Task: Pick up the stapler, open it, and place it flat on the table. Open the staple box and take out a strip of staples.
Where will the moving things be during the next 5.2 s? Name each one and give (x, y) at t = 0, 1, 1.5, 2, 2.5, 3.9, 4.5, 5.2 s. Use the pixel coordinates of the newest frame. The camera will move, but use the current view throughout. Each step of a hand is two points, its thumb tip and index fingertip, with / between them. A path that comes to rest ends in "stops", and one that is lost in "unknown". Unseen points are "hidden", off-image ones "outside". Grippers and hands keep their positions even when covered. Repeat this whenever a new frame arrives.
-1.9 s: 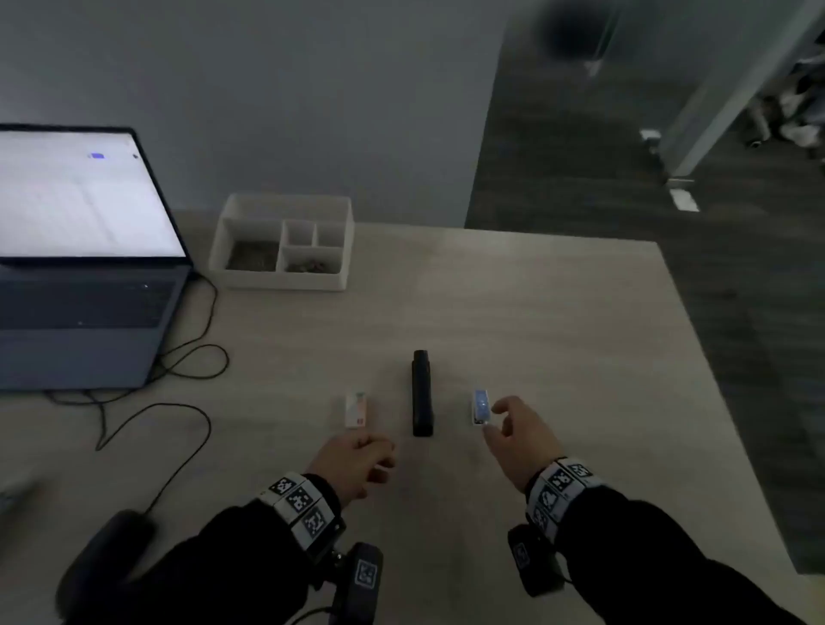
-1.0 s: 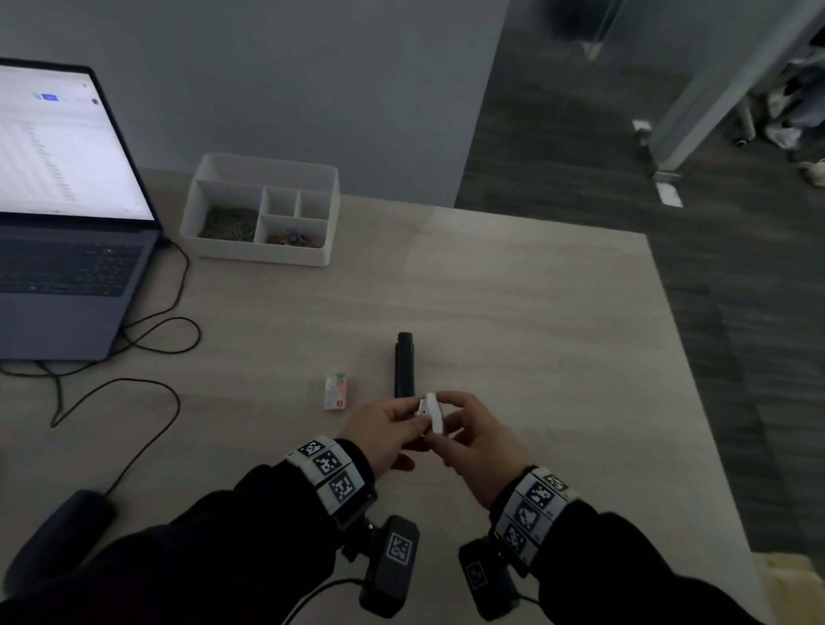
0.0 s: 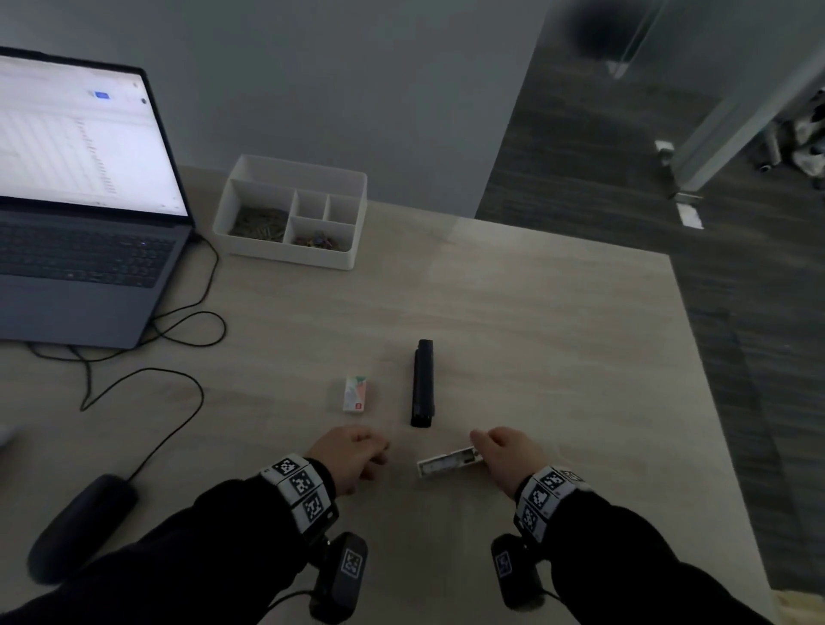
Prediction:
black stapler: (423, 383) (433, 393) (460, 401) (479, 405) (477, 398) (488, 443) stops
small pastel staple box: (355, 393) (355, 393) (355, 393) (355, 393) (355, 393) (425, 424) (418, 440) (403, 418)
left hand: (384, 436)/(390, 449) (424, 399)/(432, 381) (404, 419)/(425, 412) (423, 427)/(424, 409) (428, 424)/(430, 405) (402, 425)/(417, 418) (420, 455)/(417, 428) (407, 418)/(389, 416)
right hand: (473, 430)/(480, 457) (420, 421)/(443, 369) (534, 360)/(505, 375) (546, 380)/(539, 403) (543, 388)/(538, 391) (436, 427)/(442, 403) (442, 422)/(439, 424) (432, 432)/(429, 450)

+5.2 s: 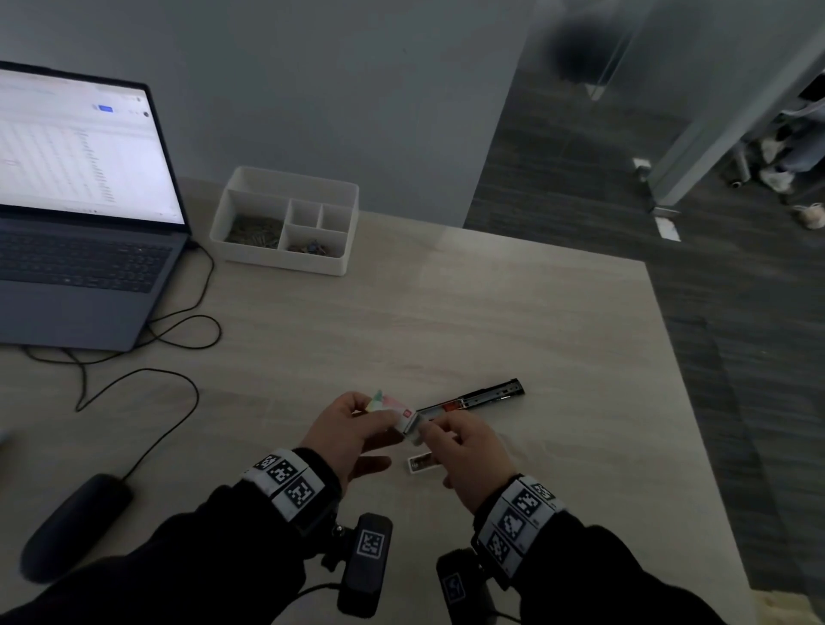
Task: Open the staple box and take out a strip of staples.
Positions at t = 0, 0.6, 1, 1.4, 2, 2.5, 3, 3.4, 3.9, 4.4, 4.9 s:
small pastel staple box: (393, 412) (401, 418) (399, 416) (395, 417) (389, 413) (390, 414) (374, 414) (381, 413) (384, 416) (385, 415) (373, 419)
left hand: (397, 410)/(380, 407) (413, 422)/(374, 423) (408, 418)/(386, 414) (401, 419)/(378, 418) (392, 414)/(368, 419) (395, 414)/(378, 414) (390, 416)/(373, 393) (396, 416)/(379, 397) (396, 416)/(381, 397) (395, 416)/(379, 395) (395, 435)/(374, 392)
right hand: (421, 422)/(418, 440) (414, 421)/(422, 431) (423, 417)/(424, 424) (426, 422)/(427, 428) (443, 411)/(448, 416) (434, 416)/(437, 416) (415, 422)/(419, 419) (409, 433)/(418, 433) (409, 427)/(417, 426) (416, 429)/(422, 428) (406, 432)/(416, 430)

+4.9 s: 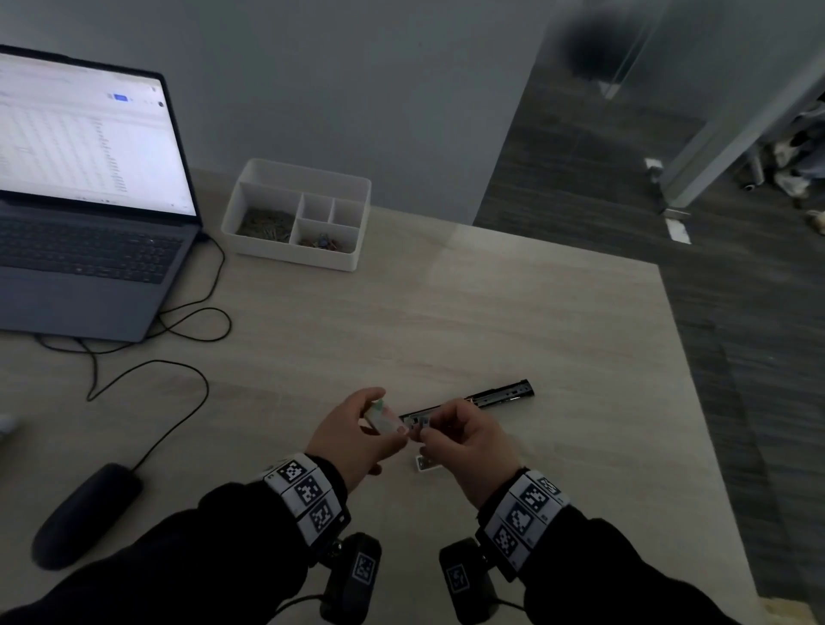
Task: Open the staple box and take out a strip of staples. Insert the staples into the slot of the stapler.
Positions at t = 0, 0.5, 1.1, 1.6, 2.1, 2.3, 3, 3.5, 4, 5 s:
small pastel staple box: (384, 417) (343, 418) (346, 412) stops
strip of staples: (418, 427) (452, 431) (441, 419) (444, 414) (444, 417) (442, 423) (442, 430) (451, 404) (442, 407) (428, 415)
left hand: (406, 434)/(385, 390) (362, 432)/(347, 399) (438, 425)/(445, 417) (443, 420)/(446, 415) (442, 422)/(441, 416) (436, 418)/(437, 414) (432, 428)/(434, 421) (413, 435)/(407, 405) (415, 435)/(412, 408) (425, 426)/(421, 414)
right hand: (418, 431)/(428, 429) (450, 437)/(455, 438) (444, 424)/(441, 424) (445, 422)/(445, 417) (441, 427)/(446, 426) (447, 431)/(452, 430) (443, 435)/(450, 436) (459, 400)/(459, 409) (448, 401)/(449, 411) (431, 422)/(436, 423)

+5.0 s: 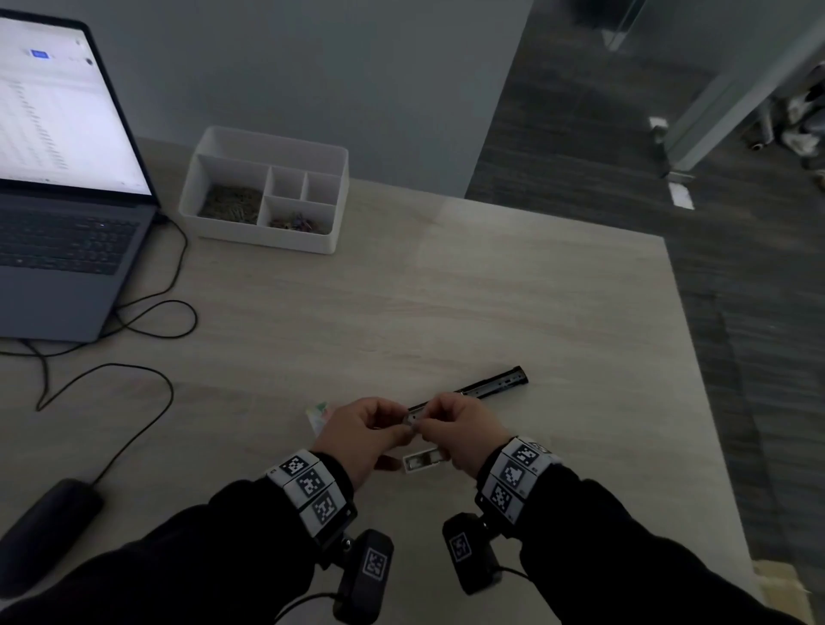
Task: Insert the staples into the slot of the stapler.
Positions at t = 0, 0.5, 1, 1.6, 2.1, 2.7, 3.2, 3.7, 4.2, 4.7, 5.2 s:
strip of staples: (412, 420) (437, 406) (423, 415) stops
strip of staples: hidden hidden (400, 430) (423, 454) (425, 455) (424, 457) (424, 457) (426, 457) (431, 453) hidden hidden
left hand: (411, 429)/(407, 416) (394, 431)/(393, 421) (408, 439)/(403, 424) (420, 459)/(412, 447) (419, 466)/(419, 451) (419, 463)/(417, 454) (417, 466)/(418, 457) (417, 467)/(419, 457) (419, 465)/(418, 457) (420, 466)/(420, 456) (396, 469)/(405, 460)
right hand: (417, 424)/(423, 426) (447, 401)/(450, 408) (423, 413)/(430, 423) (431, 443)/(437, 451) (436, 452)/(435, 459) (428, 455)/(434, 461) (432, 460)/(436, 463) (437, 455)/(437, 463) (447, 438)/(444, 446) (435, 451)/(440, 450) (404, 468)/(410, 463)

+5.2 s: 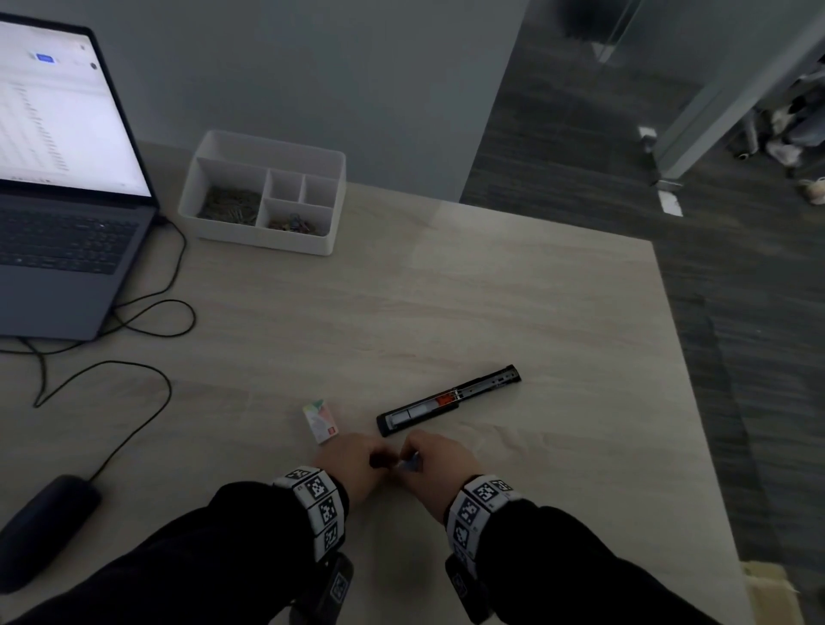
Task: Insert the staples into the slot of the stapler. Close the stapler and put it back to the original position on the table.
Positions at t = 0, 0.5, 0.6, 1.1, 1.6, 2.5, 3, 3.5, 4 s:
black stapler: (449, 399) (449, 399) (449, 399) (446, 399) (450, 406) (422, 417) (413, 410) (406, 374) (405, 379)
small blue and white stapler: (409, 461) (413, 465) (413, 465) (413, 465) (413, 465) (414, 464) (444, 437) (455, 402) (456, 401)
left hand: (391, 465)/(400, 456) (380, 444)/(379, 442) (383, 430)/(378, 423) (403, 419)/(398, 412) (403, 416)/(397, 407) (402, 424)/(403, 417) (394, 419)/(382, 425) (406, 391)/(393, 404) (325, 393)/(293, 394)
right hand: (399, 463)/(405, 458) (419, 440)/(425, 432) (457, 412)/(453, 398) (494, 400)/(482, 379) (469, 403)/(476, 373) (405, 463)/(415, 452) (441, 452)/(436, 439) (461, 408)/(454, 397) (459, 419)/(458, 397)

